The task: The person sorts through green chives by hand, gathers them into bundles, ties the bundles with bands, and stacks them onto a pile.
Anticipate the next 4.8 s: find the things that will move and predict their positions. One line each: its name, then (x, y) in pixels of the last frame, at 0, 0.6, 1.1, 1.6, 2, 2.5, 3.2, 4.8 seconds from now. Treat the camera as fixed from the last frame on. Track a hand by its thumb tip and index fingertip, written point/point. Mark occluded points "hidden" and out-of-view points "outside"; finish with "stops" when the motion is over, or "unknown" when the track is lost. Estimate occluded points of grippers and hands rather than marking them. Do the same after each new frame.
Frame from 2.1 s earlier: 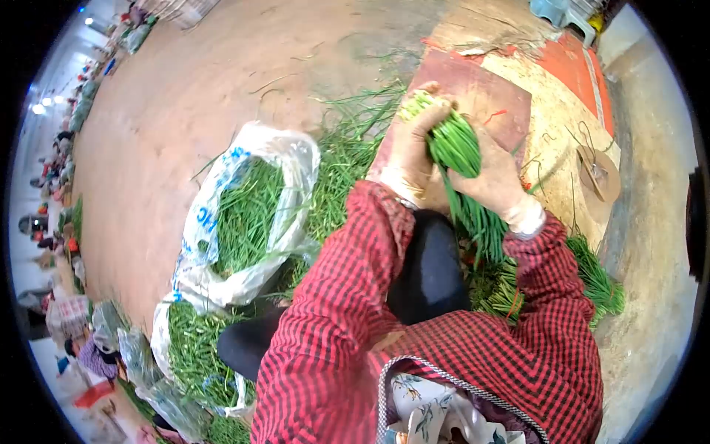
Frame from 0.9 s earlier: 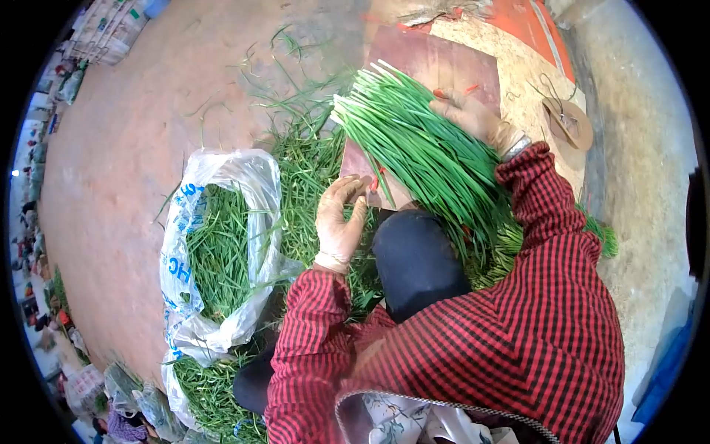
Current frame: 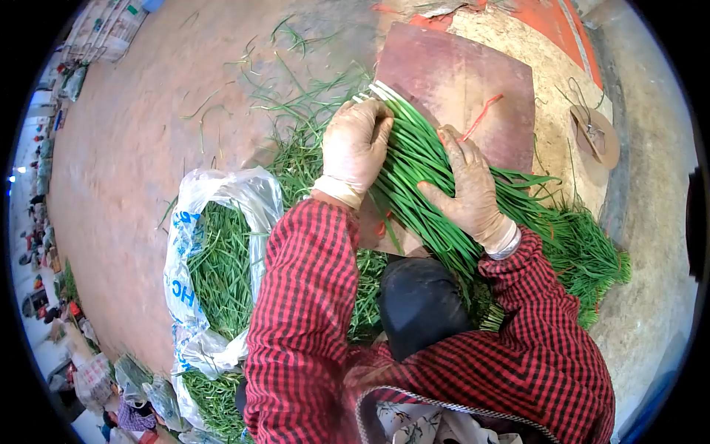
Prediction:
trimmed bunch of green chives: (422, 172) (401, 168) (406, 163) stops
loose bunch of green chives: hidden hidden hidden hidden hidden (228, 253) (212, 255) (190, 297)
white plastic bag with blue lettering: (222, 266) (222, 266) (222, 266) (222, 266) (221, 248) (224, 256) (219, 257) (209, 269)
left hand: (388, 124)/(386, 113) (260, 240)/(267, 237) (208, 287)/(208, 283) (206, 258)/(174, 244) (197, 237)/(185, 231) (191, 240)/(188, 234) (209, 261)/(194, 250) (186, 304)/(183, 291)
right hand: (426, 184)/(446, 128) (424, 183)/(440, 130) (240, 266)/(231, 245) (192, 236)/(193, 216) (206, 220)/(212, 207) (190, 198)/(202, 191) (199, 199)/(201, 203) (170, 288)/(166, 278)

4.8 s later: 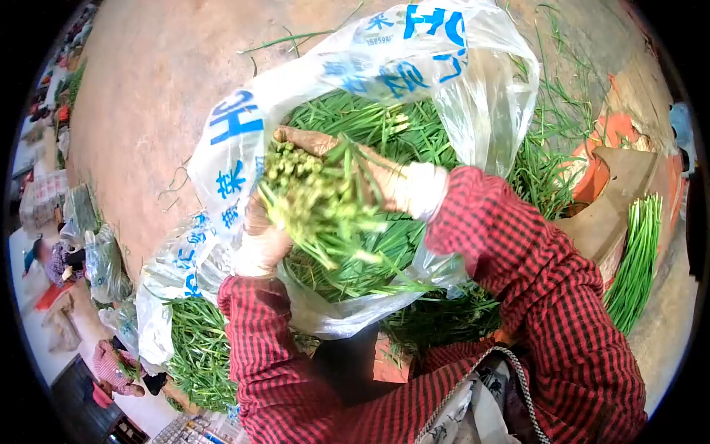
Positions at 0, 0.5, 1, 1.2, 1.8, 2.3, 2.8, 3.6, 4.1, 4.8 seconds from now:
loose bunch of green chives: (316, 200) (366, 191) (363, 177) (292, 192) (176, 363) outside (436, 429) (539, 357) (525, 368) (538, 354)
left hand: (284, 202)/(279, 170) (360, 195)/(346, 152) (312, 139)/(332, 122) (226, 201)/(259, 156) (123, 424)/(99, 389) outside (385, 443)/(422, 430) (547, 404)/(566, 388) (558, 412)/(584, 397) (511, 405)/(522, 400)
right hand: (305, 160)/(294, 131) (378, 134)/(364, 109) (383, 139)/(363, 117) (409, 150)/(398, 130) (414, 189)/(408, 138) outside/(362, 437) (450, 443)/(471, 390) (545, 360)/(569, 328) (519, 392)/(567, 313) (567, 386)/(567, 358)

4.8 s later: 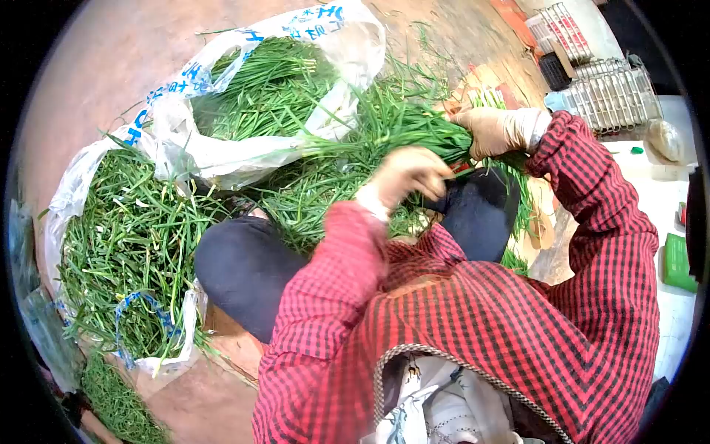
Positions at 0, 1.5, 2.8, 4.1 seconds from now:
loose bunch of green chives: (427, 133) (422, 151) (451, 174) (345, 254)
left hand: (432, 169)/(441, 171) (318, 126)/(323, 129) (449, 243)/(441, 223) (383, 341)/(368, 304)
right hand: (472, 152)/(454, 132) (478, 133)/(460, 112) (501, 133)/(444, 126) (382, 221)/(367, 207)

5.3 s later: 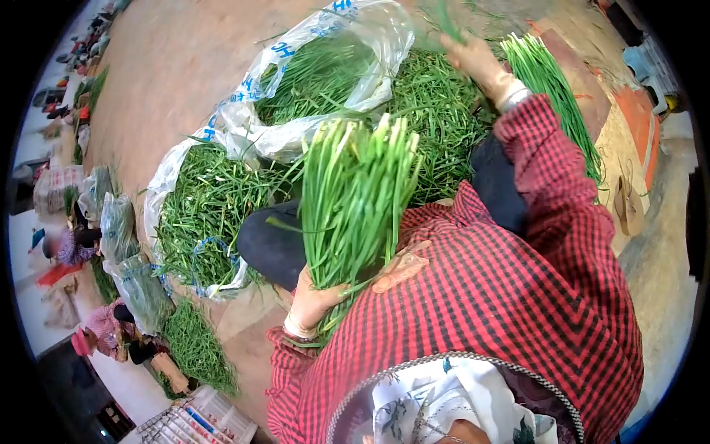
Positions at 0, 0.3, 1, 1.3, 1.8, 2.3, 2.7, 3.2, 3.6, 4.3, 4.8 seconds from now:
loose bunch of green chives: (353, 211) (342, 196) (346, 205) (350, 206) (358, 203) (361, 199) (351, 209) (377, 215) (371, 211) (373, 235) (372, 246)
left hand: (352, 286)/(347, 251) (351, 264)/(339, 236) (351, 272)/(339, 246) (355, 274)/(342, 244) (357, 272)/(346, 242) (353, 272)/(343, 245) (341, 279)/(326, 240) (353, 280)/(343, 231) (326, 275)/(340, 224) (318, 292)/(340, 247) (315, 305)/(330, 264)
right hand: (433, 48)/(440, 47) (386, 161)/(388, 125) (405, 124)/(403, 92) (379, 140)/(372, 136) (410, 170)/(396, 151) (430, 101)/(423, 116) (420, 116)/(425, 62) (386, 123)/(377, 109) (394, 150)/(408, 120) (418, 146)/(415, 131) (411, 174)/(416, 175)

